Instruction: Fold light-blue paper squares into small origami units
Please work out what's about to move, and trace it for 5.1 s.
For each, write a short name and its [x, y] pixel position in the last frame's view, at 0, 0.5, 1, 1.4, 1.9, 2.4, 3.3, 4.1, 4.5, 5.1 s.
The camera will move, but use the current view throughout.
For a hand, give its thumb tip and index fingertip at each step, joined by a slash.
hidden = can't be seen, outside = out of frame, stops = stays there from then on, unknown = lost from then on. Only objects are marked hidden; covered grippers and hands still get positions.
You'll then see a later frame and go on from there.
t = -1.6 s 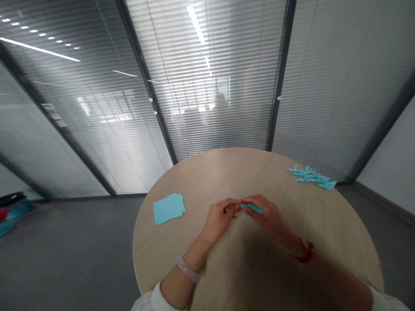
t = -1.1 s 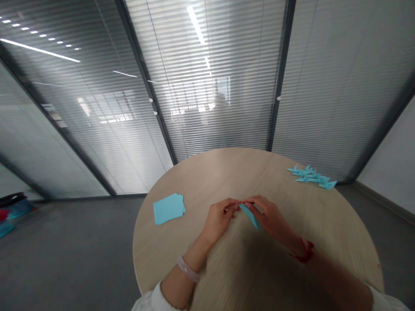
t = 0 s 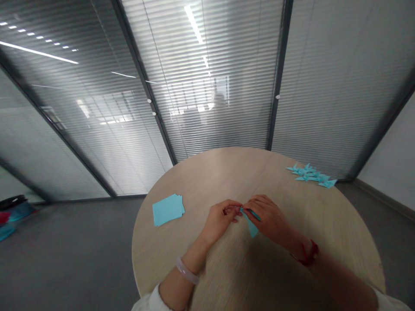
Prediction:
left hand: [239, 210]/[243, 208] [240, 213]/[244, 212] [241, 212]/[243, 209] [241, 210]/[243, 208] [238, 207]/[240, 207] [240, 207]/[240, 205] [240, 207]/[240, 207] [240, 205]/[240, 206] [233, 199]/[233, 200] [240, 207]/[242, 206]

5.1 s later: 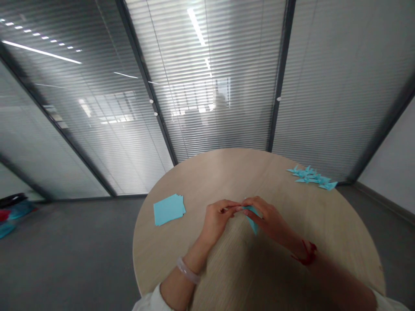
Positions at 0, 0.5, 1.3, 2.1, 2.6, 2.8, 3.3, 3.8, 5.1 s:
light-blue folded origami paper: [252, 219] [252, 219] [251, 220] [251, 220] [249, 219] [250, 218] [238, 207] [238, 208] [239, 225]
left hand: [240, 207]/[242, 207] [238, 207]/[242, 208] [241, 209]/[243, 209] [239, 207]/[243, 210] [237, 203]/[240, 206] [240, 205]/[242, 208] [225, 193]/[225, 195] [225, 192]/[224, 195] [236, 204]/[237, 205]
right hand: [245, 210]/[241, 208] [245, 210]/[240, 208] [243, 211]/[239, 211] [245, 210]/[240, 210] [249, 206]/[241, 205] [249, 206]/[242, 207] [249, 206]/[244, 199] [246, 209]/[245, 206] [242, 222]/[239, 212]

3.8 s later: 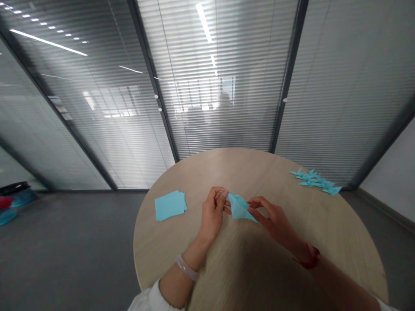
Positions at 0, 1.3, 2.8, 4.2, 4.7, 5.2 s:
light-blue folded origami paper: [240, 207] [240, 224] [240, 208] [243, 201] stops
left hand: [228, 191]/[226, 194] [239, 203]/[240, 204] [236, 198]/[228, 193] [235, 197]/[231, 184] [237, 201]/[238, 193] [230, 196]/[231, 195]
right hand: [249, 209]/[247, 206] [244, 222]/[240, 212] [248, 209]/[249, 210] [255, 202]/[251, 197] [261, 198]/[257, 197] [261, 198]/[258, 197]

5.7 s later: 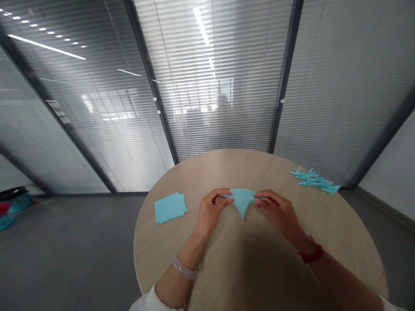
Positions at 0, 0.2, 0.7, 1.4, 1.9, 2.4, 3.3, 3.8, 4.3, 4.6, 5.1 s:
left hand: [233, 199]/[231, 195] [235, 201]/[233, 199] [234, 200]/[233, 197] [225, 192]/[223, 189] [224, 191]/[221, 188] [223, 191]/[221, 188] [227, 192]/[223, 187] [240, 204]/[229, 186] [242, 208]/[229, 181] [240, 209]/[237, 190] [241, 206]/[241, 198]
right hand: [257, 199]/[255, 198] [254, 203]/[253, 201] [254, 202]/[255, 201] [256, 198]/[258, 196] [258, 198]/[260, 198] [257, 198]/[257, 192] [257, 199]/[254, 200] [250, 206]/[246, 197] [251, 205]/[247, 198] [252, 203]/[248, 198] [253, 202]/[248, 201]

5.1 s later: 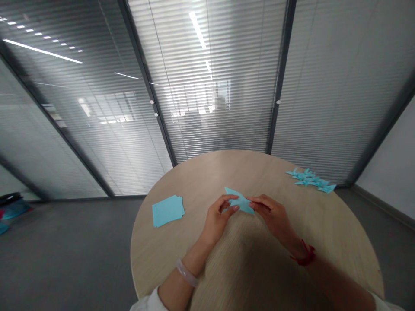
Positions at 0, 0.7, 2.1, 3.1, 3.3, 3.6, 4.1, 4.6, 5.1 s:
light-blue folded origami paper: [241, 202] [240, 205] [242, 210] [240, 206] [240, 208] stops
right hand: [251, 204]/[246, 202] [249, 205]/[243, 204] [247, 208]/[245, 215] [244, 210]/[245, 209] [247, 206]/[245, 208] [248, 208]/[245, 205] [248, 207]/[246, 207] [247, 209]/[244, 210] [248, 209]/[242, 208]

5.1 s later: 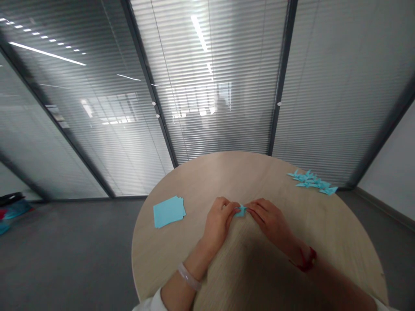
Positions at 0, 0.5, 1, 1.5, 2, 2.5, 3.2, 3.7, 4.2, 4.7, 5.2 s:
left hand: [237, 210]/[241, 209] [238, 210]/[242, 211] [239, 209]/[242, 211] [242, 215]/[243, 206] [251, 226]/[243, 201] [244, 214]/[245, 207] [240, 214]/[243, 207] [240, 208]/[244, 205] [243, 208]/[245, 204] [240, 210]/[242, 206] [234, 205]/[241, 205]

